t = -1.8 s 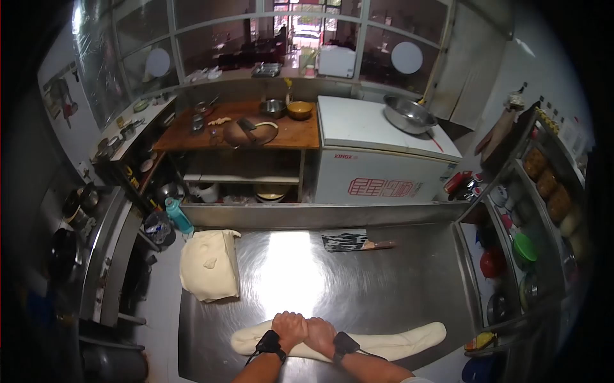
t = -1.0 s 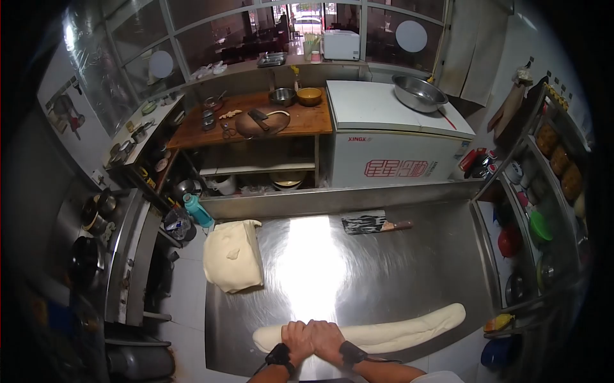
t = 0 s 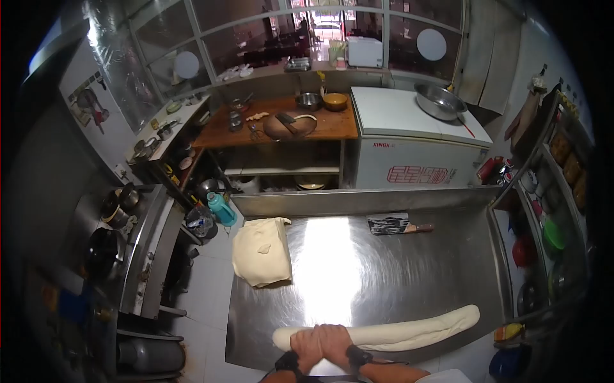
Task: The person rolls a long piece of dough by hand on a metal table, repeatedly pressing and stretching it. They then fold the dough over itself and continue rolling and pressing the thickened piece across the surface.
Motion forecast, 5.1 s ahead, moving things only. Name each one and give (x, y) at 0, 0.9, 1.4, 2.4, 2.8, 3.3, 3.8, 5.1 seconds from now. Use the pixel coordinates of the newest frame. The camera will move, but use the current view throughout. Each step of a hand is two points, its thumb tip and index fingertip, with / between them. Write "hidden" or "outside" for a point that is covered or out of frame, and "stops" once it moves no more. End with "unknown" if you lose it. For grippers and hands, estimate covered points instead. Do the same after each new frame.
long dough log: (380, 337) (380, 339) (371, 327) (368, 328) (374, 333) stops
left hand: (320, 338)/(319, 328) (310, 358)/(305, 344) (311, 298)/(309, 304) (304, 293)/(299, 295) (301, 313)/(296, 316) (304, 323)/(300, 324) (301, 314)/(298, 318) (325, 332)/(325, 329)
right hand: (319, 341)/(320, 335) (308, 359)/(306, 343) (309, 309)/(313, 309) (299, 305)/(305, 300) (294, 329)/(298, 321) (298, 328)/(300, 322) (299, 328)/(307, 319) (320, 336)/(324, 332)

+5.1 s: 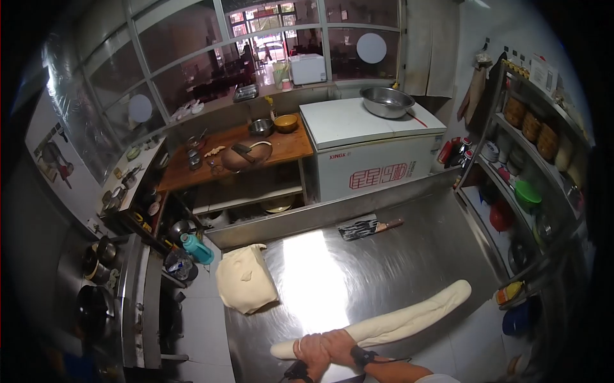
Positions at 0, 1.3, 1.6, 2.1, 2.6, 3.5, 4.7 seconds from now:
long dough log: (376, 330) (375, 315) (381, 319) (370, 316) (381, 328) (383, 318) (393, 329)
left hand: (325, 342)/(324, 339) (329, 306)/(327, 312) (337, 323)/(336, 327) (347, 306)/(344, 310) (366, 326)/(363, 331) (370, 307)/(368, 314) (409, 317)/(403, 322)
right hand: (322, 346)/(324, 342) (334, 312)/(334, 308) (348, 334)/(350, 319) (349, 310)/(351, 308) (367, 336)/(369, 326) (377, 326)/(381, 313) (403, 337)/(407, 332)

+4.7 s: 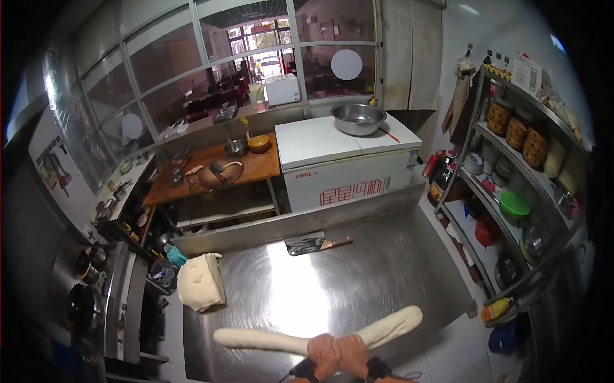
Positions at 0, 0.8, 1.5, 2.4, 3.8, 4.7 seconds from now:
long dough log: (322, 347) (321, 324) (317, 319) (342, 317) (335, 312) (356, 306)
left hand: (340, 337)/(335, 341) (333, 305)/(330, 309) (347, 297)/(344, 298) (363, 303)/(361, 302) (370, 284)/(366, 291) (380, 278)/(377, 287)
right hand: (331, 356)/(337, 352) (329, 312)/(336, 306) (344, 307)/(348, 302) (360, 312)/(362, 310) (373, 284)/(375, 279) (383, 289)/(384, 286)

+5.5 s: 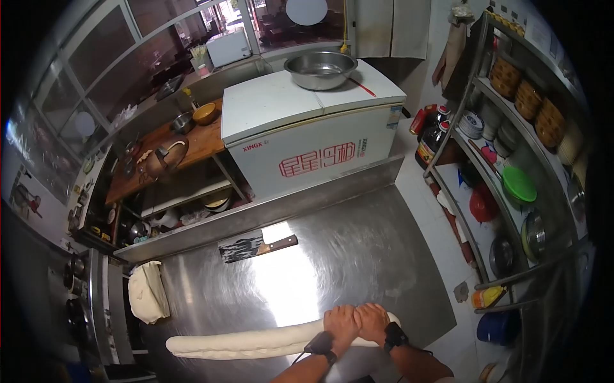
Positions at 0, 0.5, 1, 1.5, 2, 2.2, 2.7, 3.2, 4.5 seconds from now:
long dough log: (282, 341) (277, 345) (280, 343) (278, 339) (270, 351) (268, 341) (272, 339) (282, 342) (268, 337)
left hand: (354, 311)/(351, 313) (360, 323)/(354, 325) (370, 317)/(368, 316) (370, 301)/(365, 305) (380, 335)/(376, 330) (379, 301)/(375, 303) (385, 302)/(379, 302) (394, 303)/(390, 306) (383, 309)/(379, 304)
right hand: (354, 319)/(358, 317) (354, 339)/(354, 325) (367, 324)/(370, 322) (364, 309)/(366, 290) (378, 337)/(377, 326) (377, 314)/(377, 302) (378, 314)/(379, 301) (388, 319)/(388, 303) (385, 314)/(388, 295)

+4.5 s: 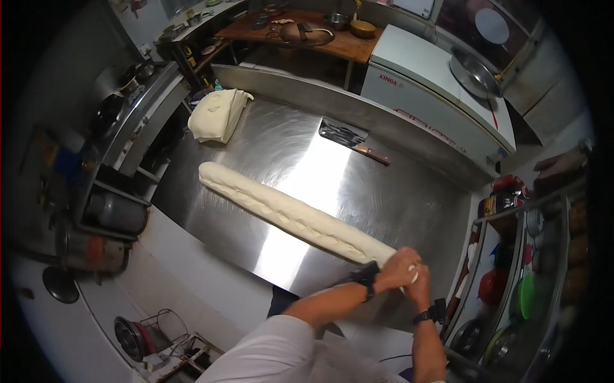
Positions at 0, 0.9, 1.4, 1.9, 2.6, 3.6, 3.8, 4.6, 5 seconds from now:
long dough log: (301, 220) (284, 246) (291, 256) (307, 253) (306, 242) (302, 235) (291, 247) (299, 235) (280, 257)
left hand: (413, 266)/(414, 259) (219, 206)/(227, 194) (299, 255)/(303, 242) (303, 238)/(302, 237) (310, 220)/(304, 223) (308, 206)/(300, 211) (283, 235)/(285, 220) (292, 199)/(287, 204) (245, 249)/(249, 236)
right hand: (401, 276)/(414, 263) (406, 292)/(416, 276) (288, 267)/(299, 247) (299, 250)/(304, 245) (303, 229)/(310, 231) (300, 217)/(304, 220) (279, 245)/(291, 226) (288, 210)/(291, 213) (240, 251)/(246, 239)

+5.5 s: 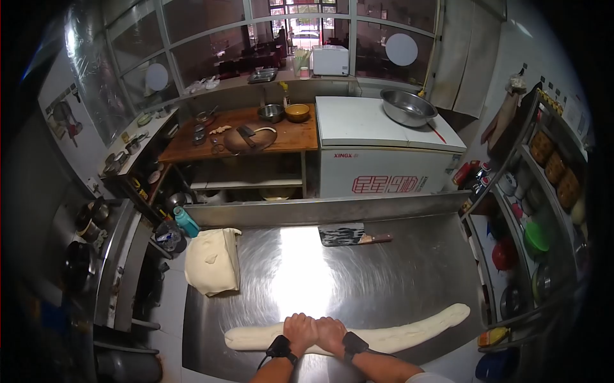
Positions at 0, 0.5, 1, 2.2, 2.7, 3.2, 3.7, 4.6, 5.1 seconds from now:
long dough log: (350, 341) (356, 356) (344, 345) (337, 344) (332, 358) (328, 346) (323, 355) (322, 349) (317, 348)
left hand: (314, 322)/(311, 323) (307, 361)/(305, 351) (295, 327)/(293, 330) (278, 316)/(275, 321) (263, 371)/(261, 360) (263, 315)/(261, 318) (249, 364)/(247, 351) (240, 334)/(239, 328) (230, 329)/(230, 327)
right hand: (312, 333)/(317, 333) (306, 370)/(307, 359) (298, 337)/(300, 335) (278, 327)/(281, 328) (258, 376)/(257, 360) (260, 324)/(265, 327) (247, 368)/(248, 351) (240, 343)/(244, 335) (233, 338)/(236, 333)

